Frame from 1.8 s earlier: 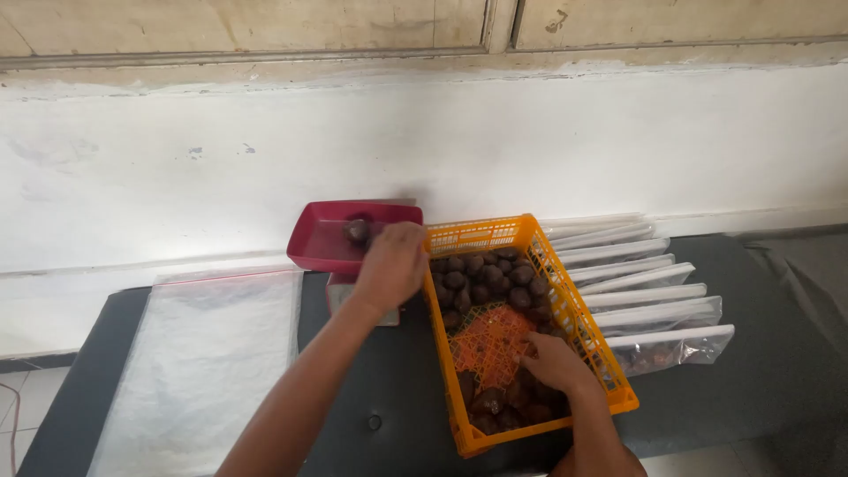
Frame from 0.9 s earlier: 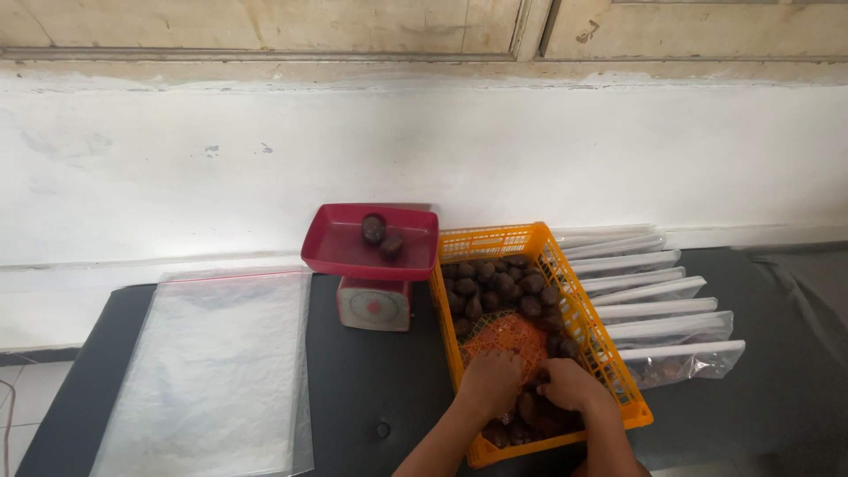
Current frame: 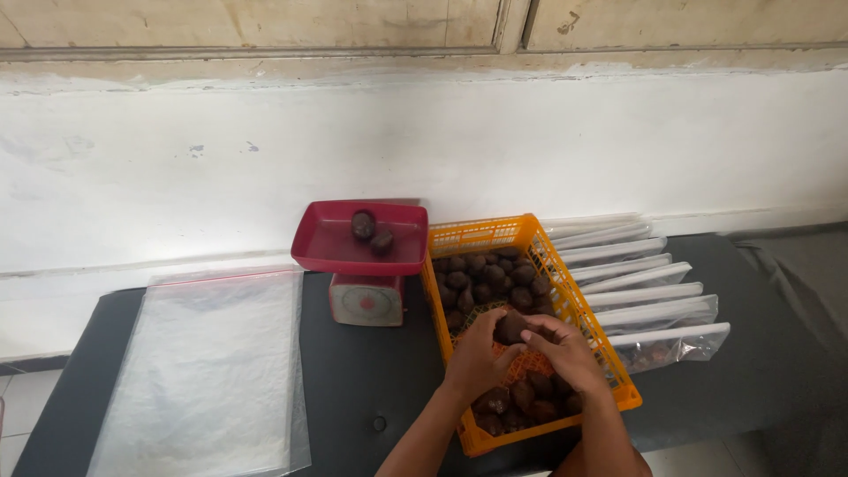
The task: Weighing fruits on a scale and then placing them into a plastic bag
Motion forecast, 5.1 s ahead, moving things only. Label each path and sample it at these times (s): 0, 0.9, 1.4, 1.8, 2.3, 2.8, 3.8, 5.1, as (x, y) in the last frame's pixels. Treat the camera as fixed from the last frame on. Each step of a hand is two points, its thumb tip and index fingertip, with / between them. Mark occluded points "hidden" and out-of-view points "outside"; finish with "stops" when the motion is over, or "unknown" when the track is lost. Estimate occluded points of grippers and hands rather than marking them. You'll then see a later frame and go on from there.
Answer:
dark brown salak fruit: (513, 327) hidden hidden hidden hidden (510, 340) (505, 332) (333, 239)
left hand: (522, 344)/(507, 310) (484, 353)/(493, 337) (484, 351)/(493, 339) (488, 350)/(495, 337) (491, 351)/(495, 341) (509, 363)/(492, 326) (509, 347)/(493, 319) (333, 240)/(321, 229)
right hand: (524, 332)/(517, 321) (490, 401)/(483, 372) (492, 397)/(498, 375) (508, 363)/(500, 366) (513, 358)/(505, 354) (524, 330)/(523, 330) (532, 323)/(529, 316) (521, 326)/(516, 317)

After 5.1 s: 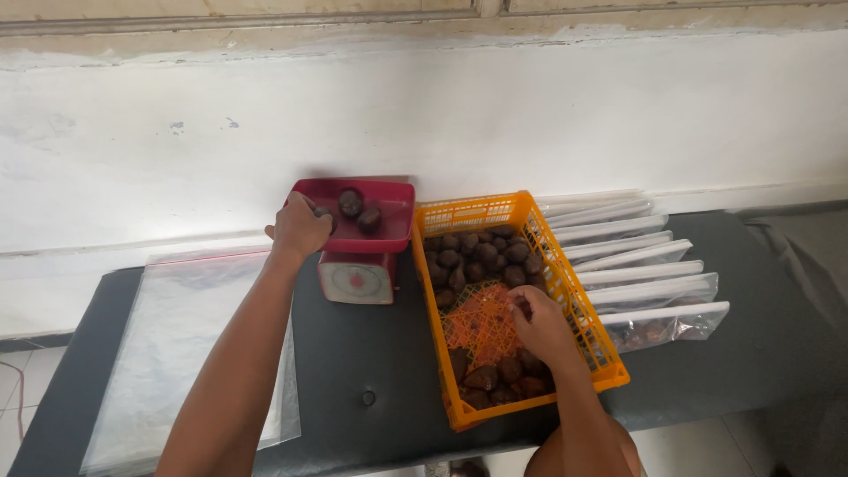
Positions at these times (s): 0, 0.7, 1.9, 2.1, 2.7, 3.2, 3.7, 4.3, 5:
dark brown salak fruit: (325, 219) (352, 228) stops
dark brown salak fruit: hidden hidden hidden hidden (503, 360) (510, 333) (505, 335) (489, 325) (488, 315)
left hand: (324, 219)/(312, 209) (344, 219)/(334, 219) (470, 339)/(467, 333) (467, 335)/(466, 331) (466, 339)/(466, 329) (477, 339)/(465, 332) (477, 338)/(466, 331) (497, 349)/(476, 318) (484, 325)/(478, 300)
right hand: (512, 305)/(508, 296) (509, 308)/(504, 298) (529, 357)/(529, 357) (532, 360)/(526, 347) (522, 334)/(523, 336) (507, 335)/(503, 330) (518, 323)/(507, 319) (504, 309)/(493, 307) (518, 305)/(509, 299)

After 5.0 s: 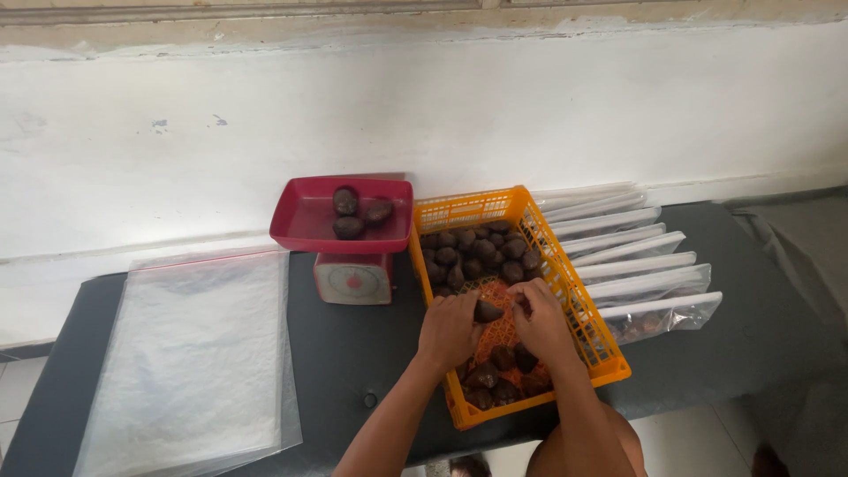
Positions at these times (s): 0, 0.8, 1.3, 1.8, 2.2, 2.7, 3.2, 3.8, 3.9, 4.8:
dark brown salak fruit: (486, 311) (314, 188) (321, 207) (331, 205) stops
left hand: (483, 322)/(477, 297) (318, 195)/(301, 193) (313, 218)/(305, 215) (322, 204)/(325, 204) (453, 251)/(435, 271) (474, 335)/(473, 329) stops
right hand: (517, 301)/(508, 295) (514, 302)/(505, 294) (508, 303)/(502, 297) (504, 306)/(503, 298) (507, 320)/(499, 314) (502, 339)/(501, 340) (514, 333)/(513, 332) (504, 336)/(505, 337) stops

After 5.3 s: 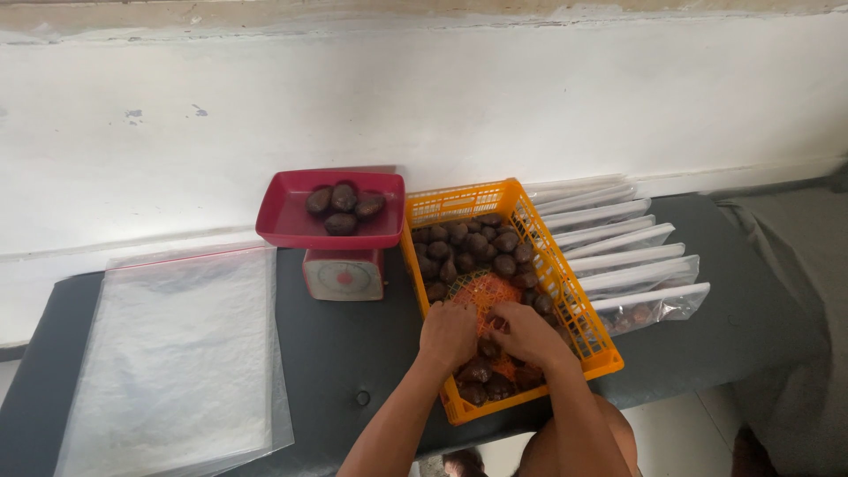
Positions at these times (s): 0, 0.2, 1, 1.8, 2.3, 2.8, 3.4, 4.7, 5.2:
dark brown salak fruit: (489, 347) (489, 346) (484, 326) (483, 319) (483, 294) (340, 194) (317, 216) stops
dark brown salak fruit: hidden hidden hidden (520, 349) (520, 349) (520, 349) (520, 349) (513, 343) (517, 292)
left hand: (468, 328)/(465, 326) (470, 329)/(466, 326) (469, 329)/(464, 324) (485, 334)/(469, 309) (491, 307)/(476, 282) (334, 212)/(320, 179) (312, 217)/(299, 211) (472, 344)/(464, 333) (474, 336)/(469, 324)
right hand: (492, 330)/(489, 323) (496, 338)/(489, 333) (496, 318)/(492, 320) (495, 308)/(493, 310) (516, 289)/(511, 299) (516, 287)/(512, 296) (514, 287)/(509, 293) (513, 360)/(520, 341) (526, 284)/(514, 282)

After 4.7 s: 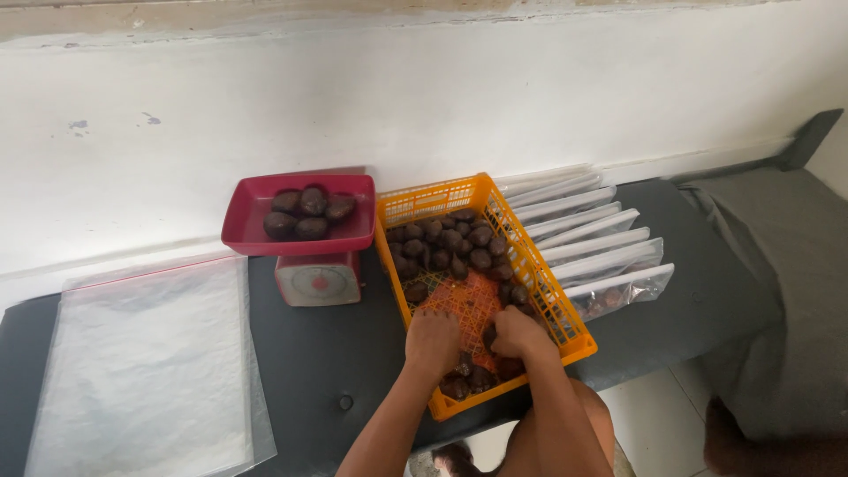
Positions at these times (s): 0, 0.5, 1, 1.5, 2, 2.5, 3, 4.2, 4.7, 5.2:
dark brown salak fruit: (492, 335) (492, 284) (487, 292) (469, 310) (466, 308) (388, 233) (374, 218) hidden hidden hidden
left hand: (451, 340)/(443, 329) (452, 331)/(448, 319) (480, 313)/(456, 294) (483, 325)/(457, 304) (477, 323)/(455, 302) (403, 248)/(381, 214) (386, 236)/(379, 203) (267, 397)/(264, 385) (219, 471)/(220, 449) (189, 454)/(195, 443)
right hand: (492, 352)/(498, 333) (500, 276)/(489, 275) (497, 277)/(481, 280) (471, 292)/(471, 292) (484, 317)/(480, 315) (479, 316)/(479, 315) (479, 318)/(478, 312) (484, 314)/(485, 312) (486, 306)/(487, 304) (485, 306)/(486, 305)

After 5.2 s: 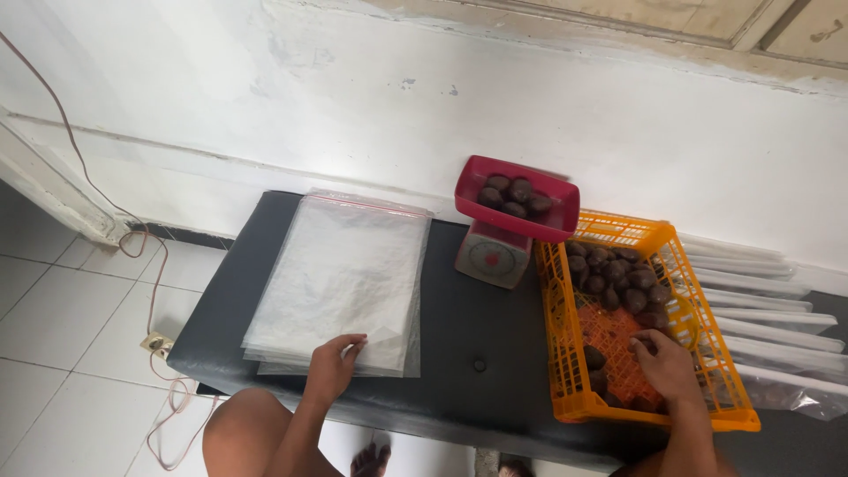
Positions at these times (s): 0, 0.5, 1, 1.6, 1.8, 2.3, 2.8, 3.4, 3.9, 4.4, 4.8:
clear plastic zip bag: (343, 282) (337, 294) (254, 273) (336, 287) (336, 284) (343, 284) (340, 283) (348, 275) stops
left hand: (362, 345)/(365, 340) (309, 291)/(323, 285) (301, 227)/(337, 211) (382, 205)/(399, 193) (395, 216)/(407, 207) (359, 312)/(360, 289) (401, 310)/(400, 298) (349, 233)/(330, 206) (366, 365)/(369, 348) (370, 352)/(374, 348) (380, 347)/(384, 340)
right hand: (635, 340)/(632, 341) (628, 339)/(626, 336) (643, 305)/(639, 300) (425, 382)/(421, 382) (421, 372)/(428, 360) (432, 368)/(429, 361) (431, 364)/(427, 362) (439, 363)/(432, 361) (438, 363)/(431, 361) (420, 360)/(416, 357) (390, 347)/(390, 347)

